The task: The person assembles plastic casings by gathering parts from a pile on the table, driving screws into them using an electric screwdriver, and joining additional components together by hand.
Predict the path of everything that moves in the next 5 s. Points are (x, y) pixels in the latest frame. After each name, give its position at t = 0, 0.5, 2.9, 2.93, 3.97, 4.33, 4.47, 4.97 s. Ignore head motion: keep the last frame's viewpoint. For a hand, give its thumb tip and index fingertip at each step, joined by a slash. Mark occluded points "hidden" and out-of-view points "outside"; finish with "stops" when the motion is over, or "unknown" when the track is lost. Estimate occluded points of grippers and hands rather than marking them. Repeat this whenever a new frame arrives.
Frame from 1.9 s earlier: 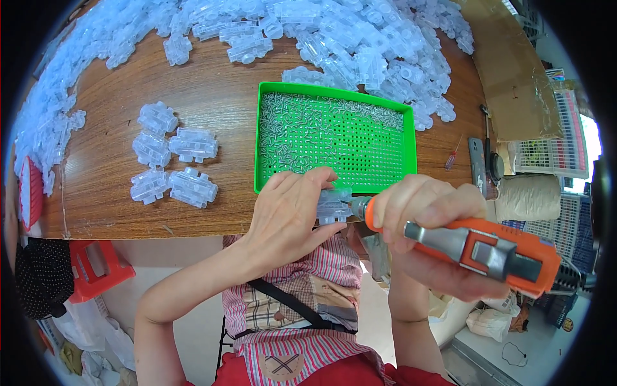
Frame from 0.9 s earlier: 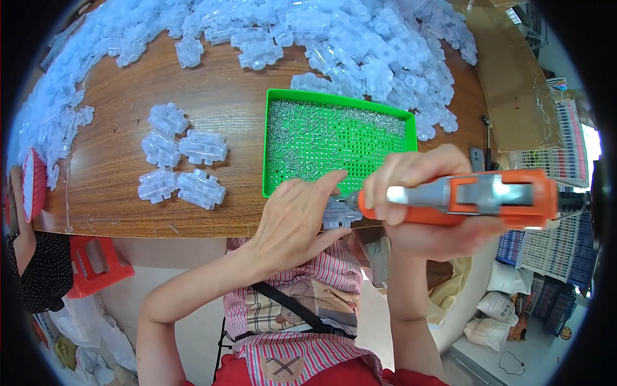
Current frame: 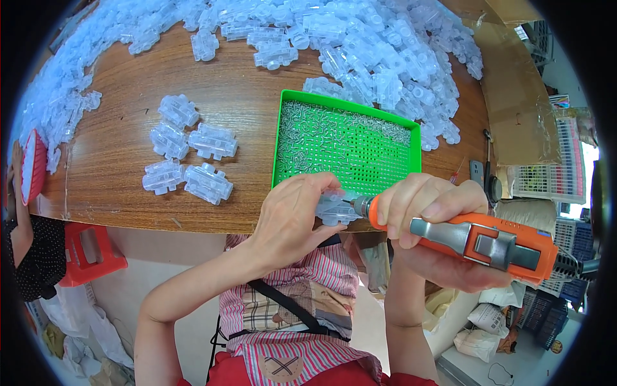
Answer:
orange electric screwdriver: (463, 234) (396, 228) outside stops
clear plastic casing: (336, 208) (336, 213) (141, 141) (142, 138) (142, 133) stops
clear plastic casing: hidden hidden hidden hidden (396, 112) (372, 185) (361, 199) (330, 196)
left hand: (339, 225)/(334, 182) (339, 220)/(339, 190) (128, 128)/(122, 125) (131, 125)/(124, 118) (250, 178)/(263, 117) (327, 205)/(365, 177) (325, 214)/(358, 187) (322, 212)/(329, 177)
right hand: (496, 317)/(436, 213) (436, 311)/(398, 233) (469, 186)/(447, 184) (451, 164)/(440, 158) (401, 123)/(412, 106) (383, 204)/(387, 166) (394, 200)/(379, 181) (455, 88)/(462, 74)

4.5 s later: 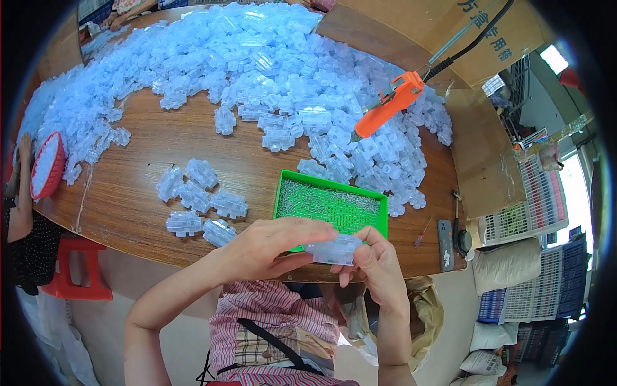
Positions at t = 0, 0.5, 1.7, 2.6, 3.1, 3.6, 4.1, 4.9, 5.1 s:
orange electric screwdriver: (389, 106) (389, 106) (382, 208) (363, 238) (335, 243) (349, 233) (416, 197) (418, 204) (412, 208)
clear plastic casing: (335, 250) (313, 250) (319, 260) (321, 261) (316, 261) (321, 259) (204, 180) stops
clear plastic casing: (279, 140) (279, 140) (279, 140) (279, 140) (279, 140) (279, 140) (279, 140) (278, 145) (272, 183)
left hand: (310, 261)/(331, 240) (307, 261)/(313, 237) (314, 269)/(304, 241) (315, 266)/(305, 243) (318, 267)/(307, 244) (321, 267)/(314, 244) (201, 181)/(204, 167) (271, 161)/(267, 138) (267, 201)/(269, 170)
right hand: (356, 249)/(349, 239) (403, 167)/(417, 152) (364, 200)/(355, 193) (416, 283)/(385, 234) (376, 277)/(357, 252) (403, 265)/(379, 202) (396, 196)/(400, 185) (401, 205)/(392, 195) (410, 209)/(389, 195)

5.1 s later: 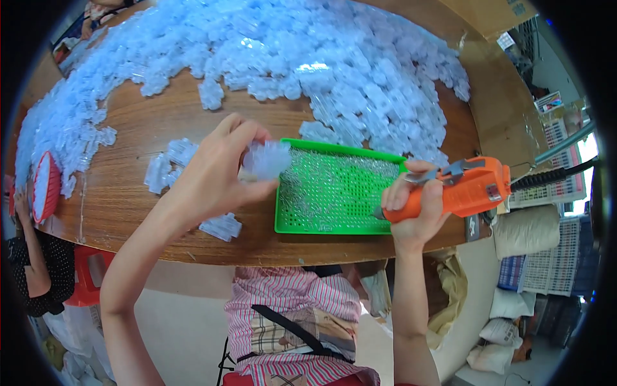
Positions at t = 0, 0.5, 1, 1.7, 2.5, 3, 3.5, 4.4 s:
orange electric screwdriver: (448, 191) (423, 201) (418, 194) (434, 247) (461, 261) (454, 259) (422, 247) (427, 250)
clear plastic casing: (265, 160) (337, 255) (334, 250) (333, 243) (310, 251) (351, 239) (344, 242) (342, 243)
left hand: (263, 181)/(261, 144) (320, 267)/(335, 241) (328, 266)/(335, 221) (327, 257)/(323, 220) (309, 271)/(331, 198) (331, 254)/(349, 222) (329, 255)/(348, 205) (328, 251)/(343, 217)
right hand: (438, 182)/(411, 162) (404, 194)/(379, 175) (399, 188)/(374, 171) (480, 278)/(424, 215) (505, 295)/(467, 230) (475, 307)/(440, 233) (445, 298)/(407, 222) (415, 272)/(381, 209)

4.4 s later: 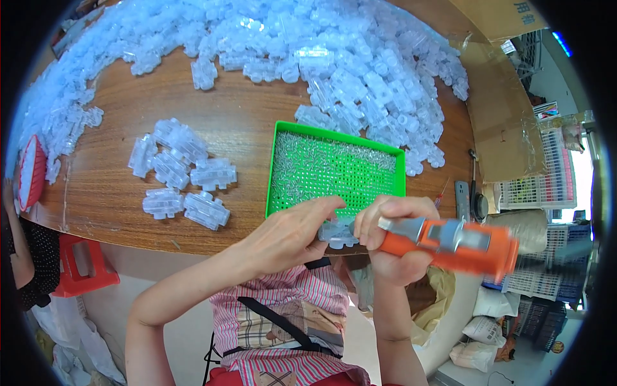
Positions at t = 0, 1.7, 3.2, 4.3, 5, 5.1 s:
orange electric screwdriver: (443, 243) (415, 25) (469, 167) (444, 200) (441, 202) (440, 204)
clear plastic casing: (338, 233) (135, 149) (145, 151) stops
clear plastic casing: (203, 73) (203, 73) (284, 139) (340, 232) stops
left hand: (322, 241)/(339, 205) (115, 137)/(116, 139) (264, 149)/(264, 114) (326, 232)/(347, 209) (334, 253)/(336, 220) (331, 252)/(333, 217)

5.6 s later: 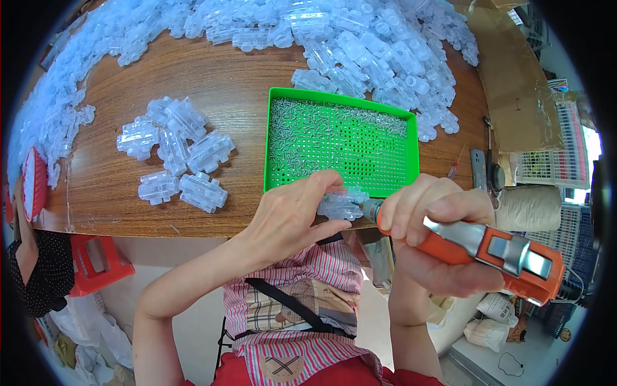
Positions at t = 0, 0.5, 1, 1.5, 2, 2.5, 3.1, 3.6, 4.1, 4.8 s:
orange electric screwdriver: (472, 246) (392, 239) (519, 255) (536, 190) (547, 189) (530, 177) (477, 171) (468, 170) (531, 216) (528, 239)
clear plastic casing: (342, 204) (342, 203) (339, 199) (192, 114) (201, 106) stops
clear plastic casing: (312, 82) (312, 82) (312, 82) (312, 82) (311, 83) (311, 133) (329, 210) (336, 204) (338, 202) (337, 195)
left hand: (341, 223)/(337, 180) (342, 223)/(335, 187) (336, 219)/(331, 174) (192, 133)/(195, 102) (305, 96)/(296, 74) (304, 156)/(315, 115) (335, 231)/(326, 201) (345, 223)/(327, 194) (349, 219)/(330, 194) (318, 213)/(337, 187)
right hand: (505, 310)/(445, 215) (444, 325)/(403, 217) (549, 244)/(494, 174) (509, 190)/(461, 152) (500, 192)/(456, 155) (475, 171)/(446, 144) (447, 170)/(412, 144) (435, 170)/(411, 152) (514, 280)/(465, 204) (539, 307)/(515, 216)

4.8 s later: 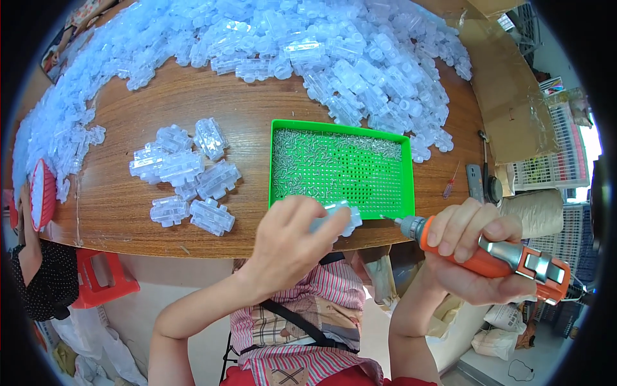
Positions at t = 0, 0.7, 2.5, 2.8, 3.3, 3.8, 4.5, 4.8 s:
orange electric screwdriver: (492, 256) (472, 263) (485, 219) (485, 231) (455, 195) (446, 192) (454, 258) (441, 264)
clear plastic casing: (337, 219) (338, 227) (214, 152) stops
clear plastic casing: (255, 69) (255, 69) (255, 69) (262, 72) (311, 191) (344, 228) stops
left hand: (320, 235)/(337, 211) (336, 249)/(334, 195) (238, 104)/(229, 90) (260, 83)/(252, 63) (301, 211)/(305, 168) (339, 247)/(345, 202) (340, 242)/(336, 203) (342, 241)/(337, 205)
right hand: (529, 312)/(498, 232) (494, 311)/(440, 239) (502, 241)/(453, 193) (497, 248)/(451, 199) (457, 201)/(415, 167) (446, 198)/(408, 172) (455, 295)/(418, 240) (429, 300)/(394, 235)

